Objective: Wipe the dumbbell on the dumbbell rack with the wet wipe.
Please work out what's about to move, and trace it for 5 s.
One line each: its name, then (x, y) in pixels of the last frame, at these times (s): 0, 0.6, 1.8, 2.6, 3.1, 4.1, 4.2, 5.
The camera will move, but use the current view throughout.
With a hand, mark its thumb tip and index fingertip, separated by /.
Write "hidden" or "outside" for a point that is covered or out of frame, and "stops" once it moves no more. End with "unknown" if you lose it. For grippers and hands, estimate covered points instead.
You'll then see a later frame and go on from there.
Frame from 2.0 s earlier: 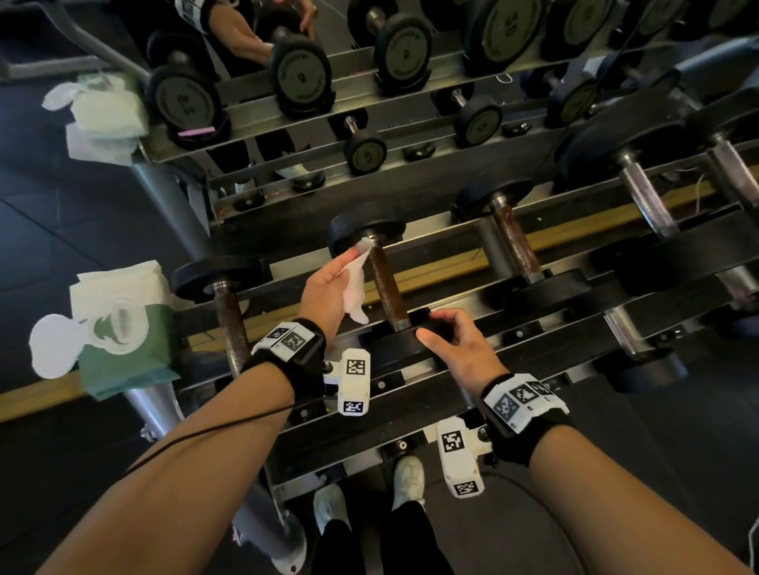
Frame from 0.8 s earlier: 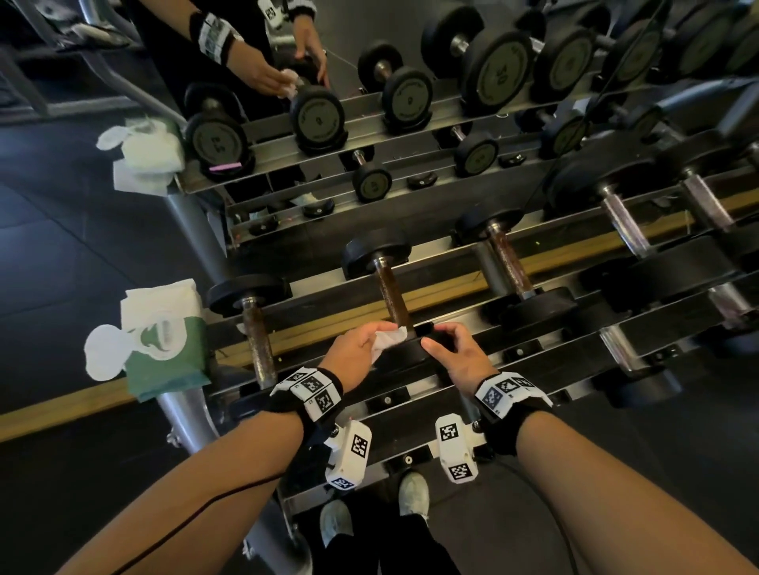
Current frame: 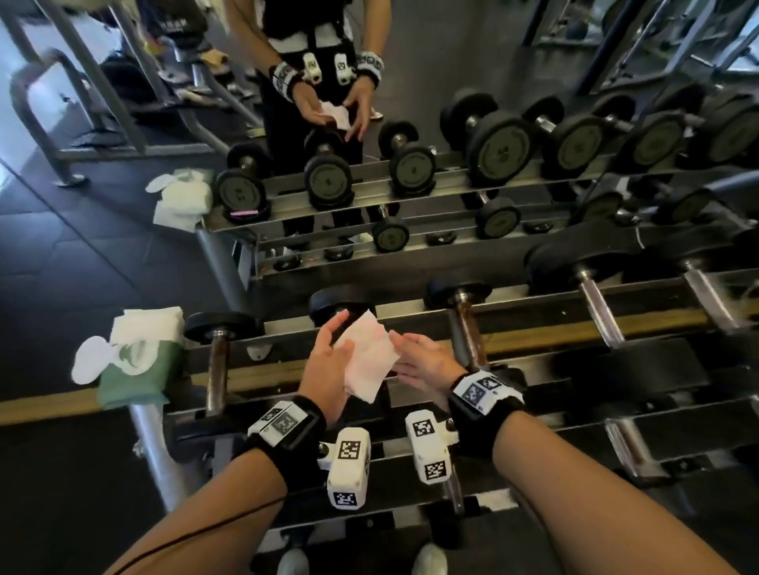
white wet wipe: (368, 354) (375, 353) (374, 352) (362, 351) (361, 345) (367, 337) (361, 343) (394, 354)
left hand: (351, 342)/(348, 313) (355, 356)/(337, 322) (348, 388)/(336, 361) (349, 391)/(344, 363) (348, 390)/(343, 366) (343, 393)/(330, 370) (344, 392)/(329, 369) (351, 389)/(324, 371)
right hand: (387, 337)/(392, 341) (376, 342)/(374, 330) (376, 343)/(364, 332) (362, 347)/(360, 329) (366, 343)/(352, 328) (376, 336)/(359, 325) (366, 343)/(351, 329) (408, 349)/(389, 342)

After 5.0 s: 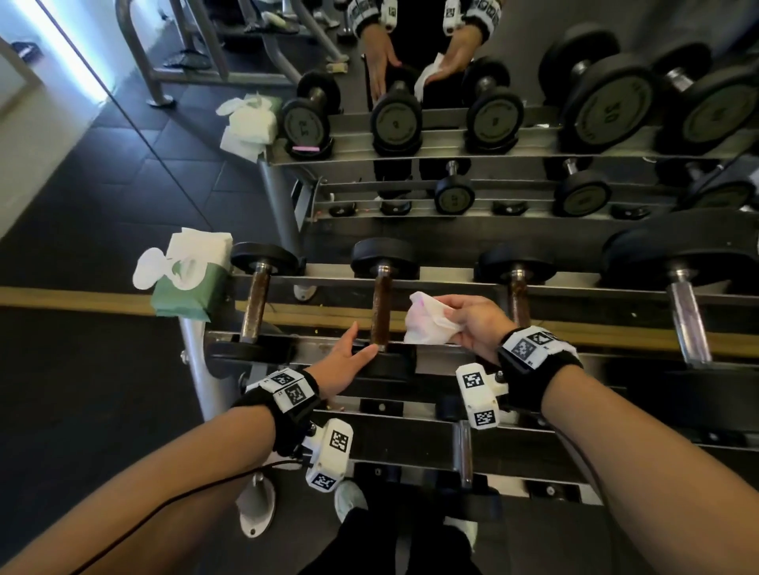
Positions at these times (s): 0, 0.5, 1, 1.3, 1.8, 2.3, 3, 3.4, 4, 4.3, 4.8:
white wet wipe: (429, 320) (542, 300) (561, 300) (538, 298) (538, 300) (536, 294) (542, 318) (536, 285) (533, 317) (511, 298) (506, 323)
left hand: (377, 347)/(355, 323) (458, 332)/(453, 305) (538, 348)/(483, 329) (540, 361)/(473, 348) (535, 366)/(489, 349) (530, 363)/(487, 338) (527, 361)/(489, 334) (537, 366)/(489, 349) (552, 367)/(478, 347) (531, 369)/(472, 350) (535, 364)/(472, 349)
right hand: (445, 318)/(426, 307) (563, 301)/(540, 286) (574, 302)/(555, 286) (545, 299)/(527, 284) (542, 314)/(521, 289) (539, 308)/(518, 281) (532, 345)/(517, 327) (555, 294)/(523, 284) (556, 314)/(525, 317) (548, 301)/(510, 302) (551, 322)/(504, 336)

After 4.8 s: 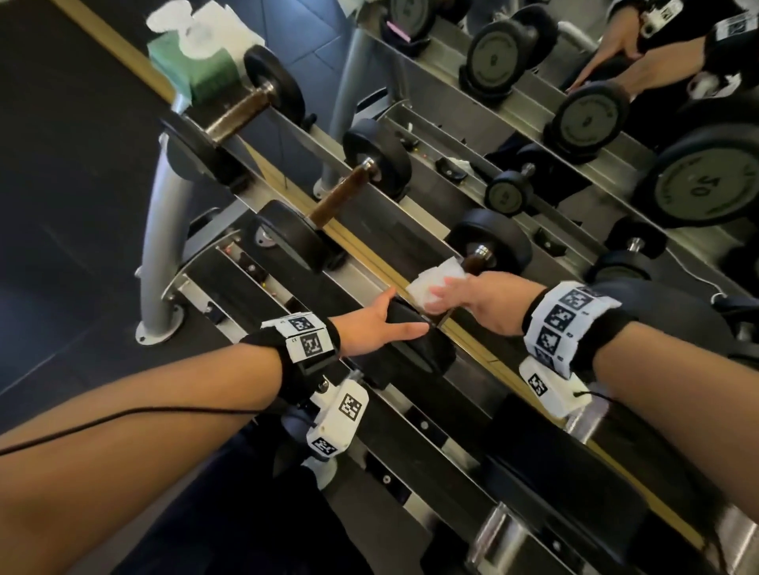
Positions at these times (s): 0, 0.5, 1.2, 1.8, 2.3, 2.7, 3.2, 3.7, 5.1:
white wet wipe: (435, 285) (458, 262) (442, 293) (453, 319) (472, 292) (475, 301) (462, 317) (464, 309) (422, 254)
left hand: (426, 328)/(391, 290) (424, 329)/(390, 290) (425, 330)/(391, 289) (425, 333)/(402, 295) (415, 333)/(401, 304) (412, 333)/(405, 309) (409, 335)/(406, 324) (410, 335)/(406, 324) (422, 229)/(428, 237)
right hand: (475, 310)/(426, 295) (484, 285)/(449, 274) (460, 334)/(427, 308) (452, 325)/(440, 317) (470, 300)/(482, 266) (473, 316)/(477, 278) (464, 322)/(463, 287) (457, 324)/(472, 281) (454, 264)/(459, 259)

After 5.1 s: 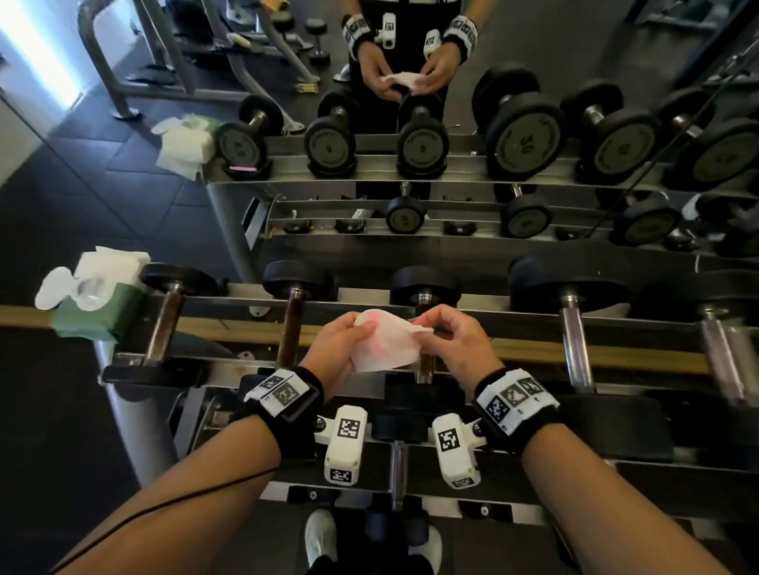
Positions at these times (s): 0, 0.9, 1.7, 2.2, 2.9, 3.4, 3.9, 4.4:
white wet wipe: (385, 340) (370, 340) (406, 353) (406, 346) (411, 329) (392, 325) (397, 360) (400, 366)
left hand: (373, 323)/(380, 323) (360, 333)/(371, 309) (403, 348)/(415, 326) (406, 345)/(419, 322) (399, 358)/(430, 333) (389, 324)/(396, 292) (391, 354)/(405, 331) (396, 363)/(416, 344)
right hand: (413, 332)/(413, 327) (429, 367)/(431, 337) (433, 396)/(435, 384) stops

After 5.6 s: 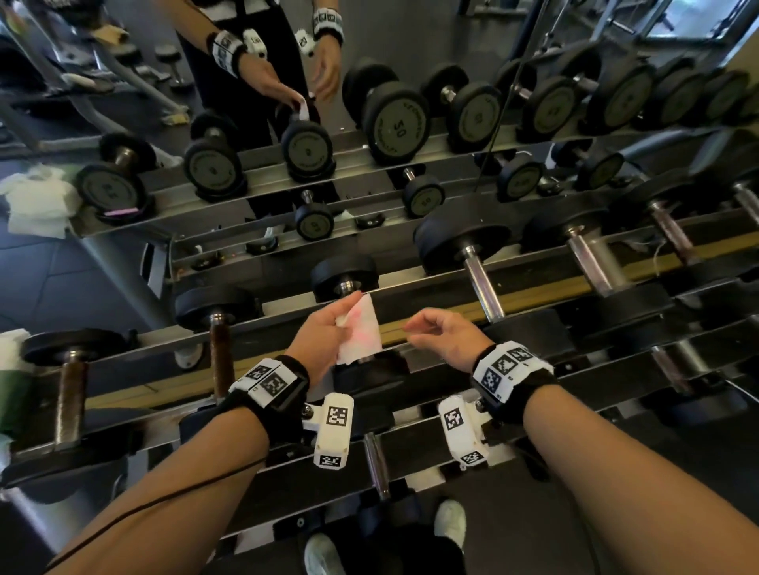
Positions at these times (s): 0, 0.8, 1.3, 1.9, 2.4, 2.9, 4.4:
white wet wipe: (359, 328) (448, 296) (466, 279) (459, 283) (479, 287) (456, 290) (475, 310)
left hand: (352, 331)/(366, 297) (449, 295)/(451, 273) (469, 277)/(473, 255) (455, 281)/(465, 259) (472, 312)/(501, 289) (450, 287)/(455, 266) (475, 307)/(481, 286)
right hand: (408, 340)/(401, 331) (531, 315)/(522, 306) (530, 311)/(532, 312) (534, 315)/(533, 314) (534, 315)/(529, 314) (531, 319)/(530, 306) (539, 316)/(533, 309)

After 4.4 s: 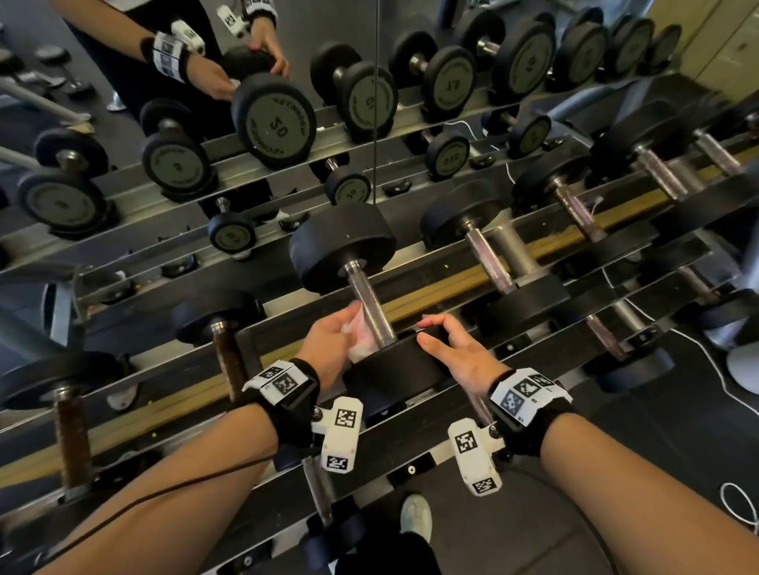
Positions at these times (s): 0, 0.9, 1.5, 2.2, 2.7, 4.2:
white wet wipe: (361, 334) (371, 324) (360, 335) (385, 307) (400, 288) (370, 292)
left hand: (359, 332)/(367, 305) (362, 321)/(376, 308) (363, 332)/(377, 314) (380, 313)/(373, 244) (360, 288)/(346, 232) (402, 347)/(390, 328)
right hand: (419, 338)/(418, 328) (421, 332)/(433, 322) (421, 330)/(432, 322) (403, 302)/(399, 273) (404, 286)/(388, 277) (383, 315)/(369, 304)

